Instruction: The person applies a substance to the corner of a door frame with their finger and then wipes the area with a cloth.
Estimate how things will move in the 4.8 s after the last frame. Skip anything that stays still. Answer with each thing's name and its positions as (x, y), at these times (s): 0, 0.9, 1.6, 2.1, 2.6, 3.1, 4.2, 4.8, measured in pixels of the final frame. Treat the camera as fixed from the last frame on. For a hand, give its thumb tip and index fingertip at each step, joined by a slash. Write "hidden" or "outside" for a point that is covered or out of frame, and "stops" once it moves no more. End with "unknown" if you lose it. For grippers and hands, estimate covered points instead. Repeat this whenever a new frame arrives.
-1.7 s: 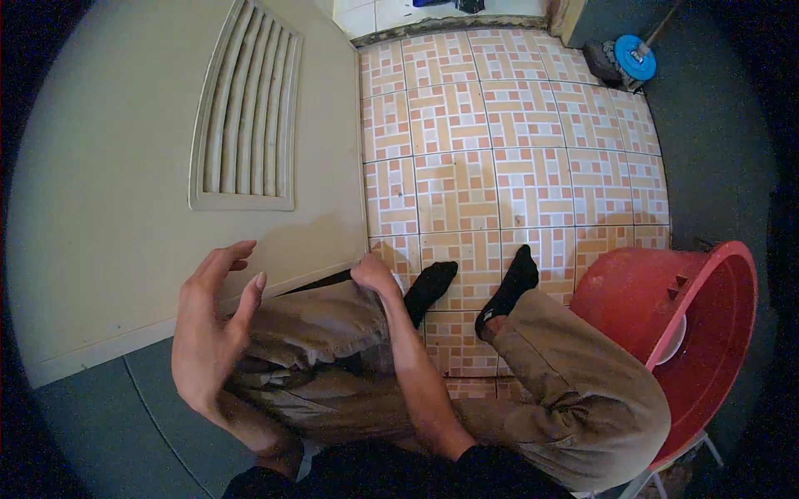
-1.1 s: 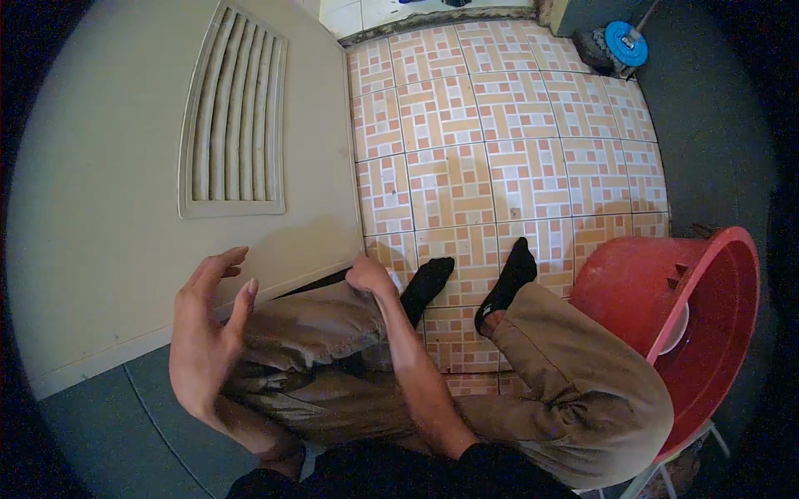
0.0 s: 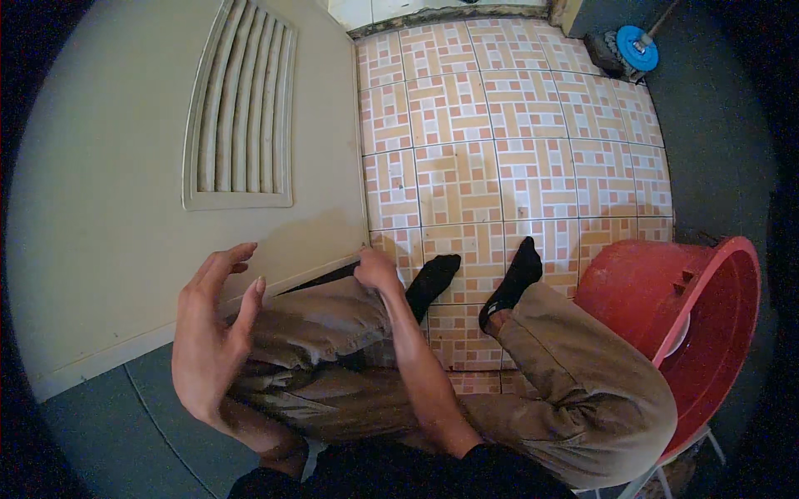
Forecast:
small folded brownish piece of sandpaper or cloth: (365, 247) (345, 258) (330, 264) (345, 260) (363, 258) (376, 266) (360, 252) (392, 227)
right hand: (359, 269)/(361, 261) (344, 269)/(345, 264) (336, 272)/(341, 268) (351, 267)/(350, 266) (362, 264)/(362, 260) (376, 262)/(378, 261) (359, 256)/(361, 256) (396, 235)/(392, 226)

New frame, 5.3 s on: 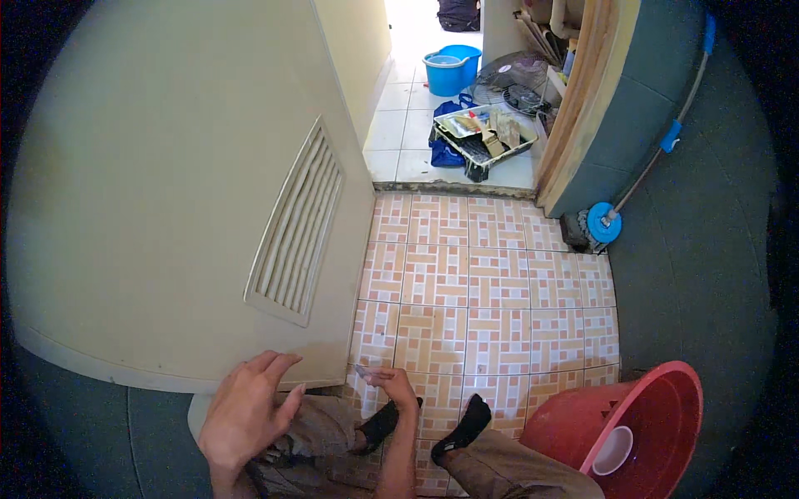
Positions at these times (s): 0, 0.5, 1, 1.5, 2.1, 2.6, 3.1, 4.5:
small folded brownish piece of sandpaper or cloth: (366, 373) (369, 367) (377, 364) (382, 378) (393, 377) stops
right hand: (366, 378)/(367, 371) (370, 370)/(369, 365) (369, 368)/(370, 364) (377, 377)/(383, 376) (388, 373)/(396, 374) stops

